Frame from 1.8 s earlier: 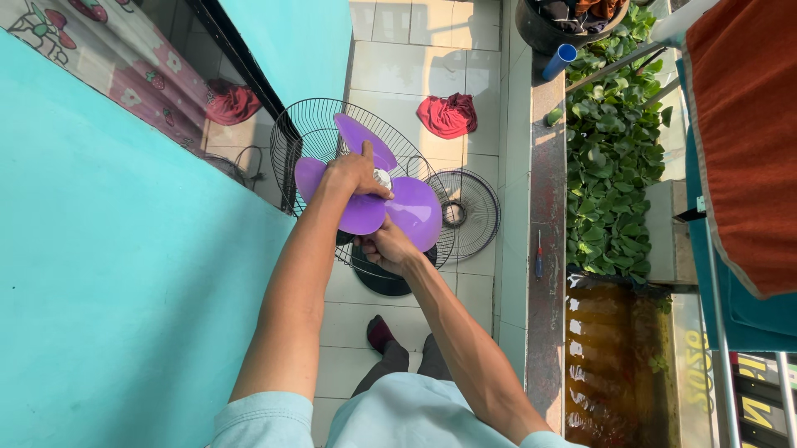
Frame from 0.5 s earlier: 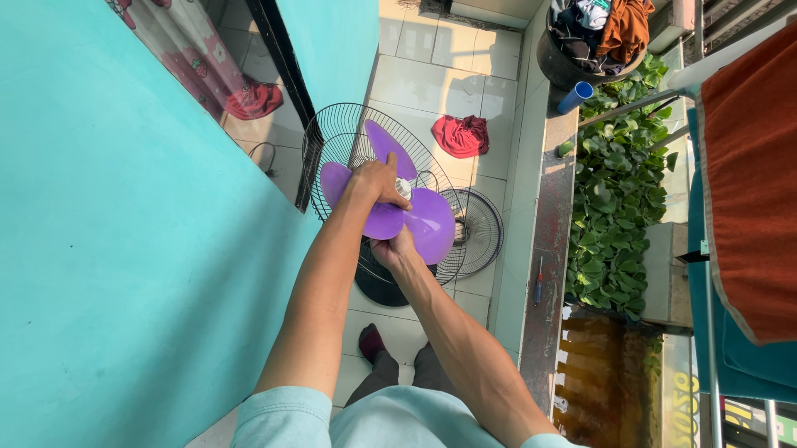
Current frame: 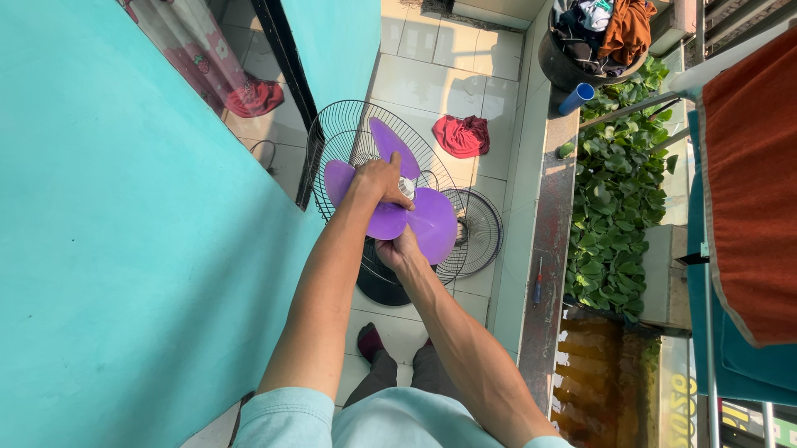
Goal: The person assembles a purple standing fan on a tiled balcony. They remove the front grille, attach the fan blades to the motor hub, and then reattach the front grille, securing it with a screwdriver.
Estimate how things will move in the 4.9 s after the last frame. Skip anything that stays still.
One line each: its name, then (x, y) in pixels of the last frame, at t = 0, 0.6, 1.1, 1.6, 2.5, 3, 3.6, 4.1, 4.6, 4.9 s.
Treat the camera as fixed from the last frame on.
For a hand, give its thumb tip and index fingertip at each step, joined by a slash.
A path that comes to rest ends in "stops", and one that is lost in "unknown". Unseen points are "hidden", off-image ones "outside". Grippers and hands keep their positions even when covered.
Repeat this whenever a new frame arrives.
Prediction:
left hand: (410, 213)/(391, 155) (410, 216)/(392, 165) (411, 214)/(393, 157) (411, 215)/(394, 158) (410, 216)/(394, 166) stops
right hand: (393, 207)/(384, 206) (395, 210)/(387, 210) (395, 208)/(388, 209) (396, 207)/(388, 208) (395, 208)/(386, 206) (396, 208)/(387, 209) (394, 207)/(386, 208) (396, 209)/(385, 212) (397, 216)/(389, 214) (409, 247)/(398, 250)

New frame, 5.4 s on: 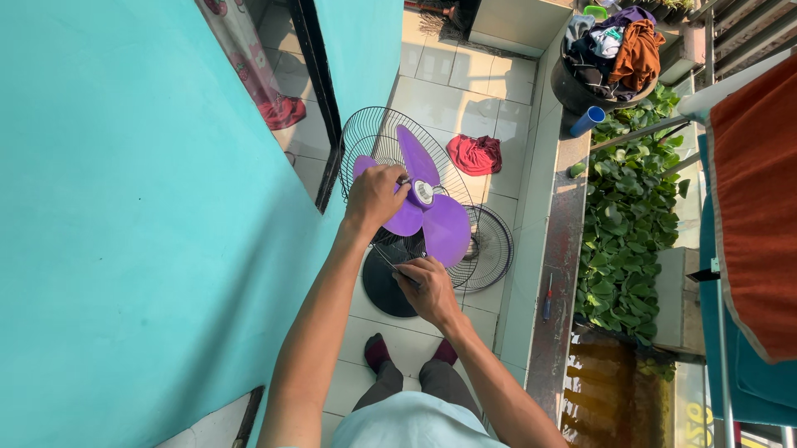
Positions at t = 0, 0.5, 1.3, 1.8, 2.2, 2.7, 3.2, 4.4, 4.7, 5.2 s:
left hand: (410, 185)/(404, 175) (388, 212)/(382, 203) (513, 319)/(510, 312) (467, 317)/(462, 311) (438, 305)/(427, 317) (444, 302)/(445, 308) (466, 282)/(468, 291) (514, 266)/(518, 271) (519, 247)/(522, 250) (520, 231)/(518, 232)
right hand: (397, 277)/(396, 268) (406, 285)/(401, 272) (522, 328)/(518, 322) (494, 320)/(490, 322) (479, 302)/(475, 313) (483, 296)/(484, 296) (530, 276)/(530, 273) (566, 296)/(576, 300) (568, 303)/(557, 310) (549, 302)/(544, 302)

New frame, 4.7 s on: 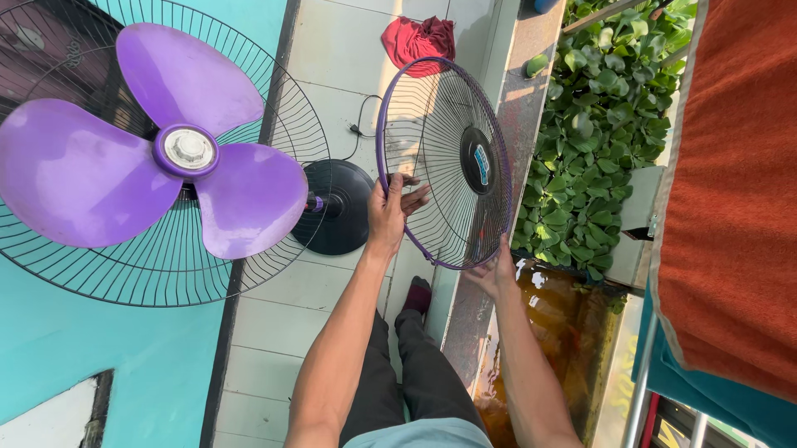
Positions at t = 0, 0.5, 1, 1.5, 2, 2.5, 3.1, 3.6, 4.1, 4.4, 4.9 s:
left hand: (396, 178)/(408, 180) (399, 152)/(402, 154) (397, 159)/(407, 167) (368, 156)/(381, 156) (341, 143)/(345, 146) (304, 142)/(320, 169) (239, 133)/(271, 170) (169, 131)/(205, 158) (42, 90)/(86, 111) outside outside
right hand: (504, 240)/(494, 246) (485, 236)/(479, 236) (482, 236)/(476, 232) (531, 211)/(522, 215) (547, 201)/(532, 197) (550, 178)/(536, 194) (529, 153)/(521, 142) (503, 134)/(500, 152) (450, 133)/(443, 142) (386, 135)/(381, 146) (366, 121)/(363, 129)

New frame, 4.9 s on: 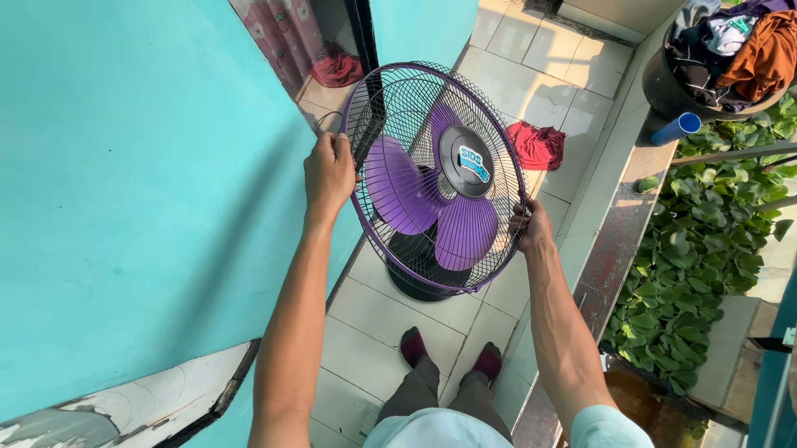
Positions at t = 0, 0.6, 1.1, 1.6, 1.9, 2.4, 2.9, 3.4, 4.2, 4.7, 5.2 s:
left hand: (343, 137)/(347, 150) (355, 152)/(349, 161) (350, 153)/(345, 154) (351, 152)/(350, 155) (353, 153)/(353, 162) (357, 152)/(351, 159) (350, 151)/(343, 125) (352, 151)/(351, 130) (373, 77)/(368, 82) (377, 83)/(374, 81) (385, 88)/(375, 105)
right hand: (527, 199)/(525, 205) (532, 203)/(529, 208) (524, 204)/(516, 214) (528, 205)/(518, 206) (525, 205)/(514, 204) (520, 204)/(512, 199) (516, 204)/(508, 198) (516, 205)/(510, 196) (517, 207)/(509, 196) (516, 212)/(510, 202) (517, 210)/(511, 202)

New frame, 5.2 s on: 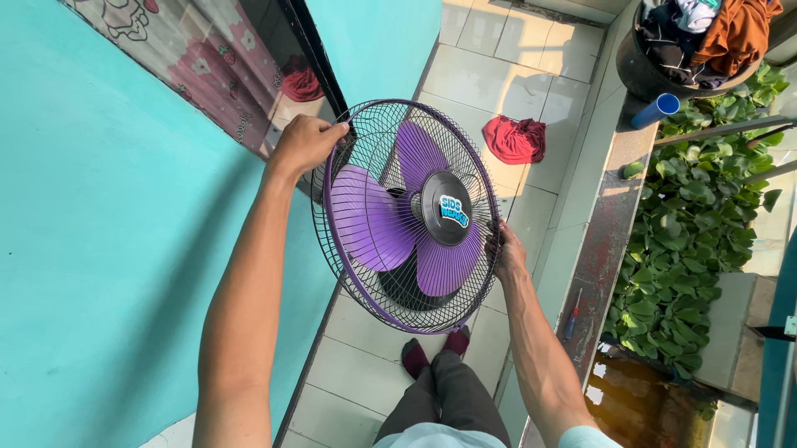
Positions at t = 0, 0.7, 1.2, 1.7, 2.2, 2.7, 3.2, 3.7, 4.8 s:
left hand: (345, 124)/(338, 141) (332, 127)/(337, 135) (335, 124)/(333, 142) (329, 124)/(323, 147) (327, 133)/(312, 160) (328, 149)/(325, 134) (327, 180)/(324, 151) (332, 238)/(304, 205) (360, 291)/(304, 252)
right hand: (501, 224)/(494, 215) (503, 215)/(496, 211) (503, 220)/(495, 214) (499, 219)/(492, 214) (498, 219)/(492, 214) (498, 228)/(494, 218) (505, 249)/(498, 239) (493, 274)/(486, 258) (459, 305)/(476, 277)

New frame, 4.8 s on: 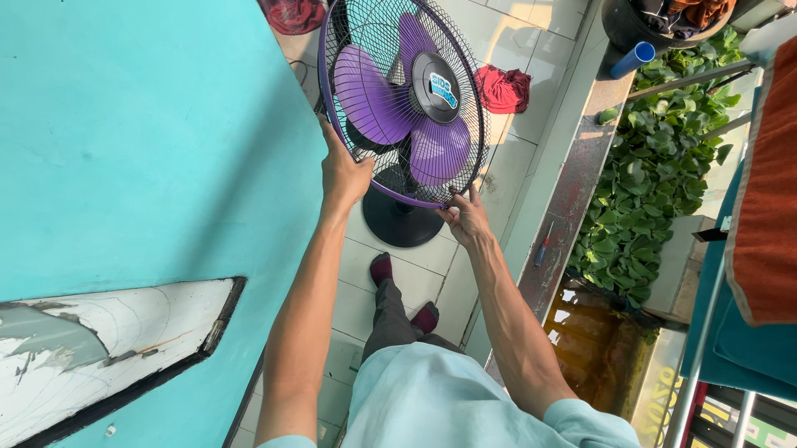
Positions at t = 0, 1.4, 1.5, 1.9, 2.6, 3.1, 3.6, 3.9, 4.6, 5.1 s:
screwdriver with blue and red handle: (543, 246) (543, 246) (543, 246) (543, 246) (543, 246) (543, 246) (543, 246) (531, 248) (498, 216) (476, 258)
left hand: (367, 160)/(315, 117) (374, 174)/(336, 127) (374, 173)/(337, 127) (373, 173)/(339, 134) (326, 35)/(327, 26) (485, 85)/(481, 53) (529, 241)/(530, 237) (492, 233)/(493, 232) (452, 198)/(465, 195) (450, 203)/(464, 205)
right hand: (453, 197)/(468, 177) (449, 196)/(468, 177) (449, 197)/(468, 176) (474, 161)/(481, 162) (464, 158)/(483, 168) (508, 196)/(498, 198) (526, 260)/(533, 261) (521, 260)/(532, 261) (499, 236)/(498, 229) (472, 277)/(485, 269)

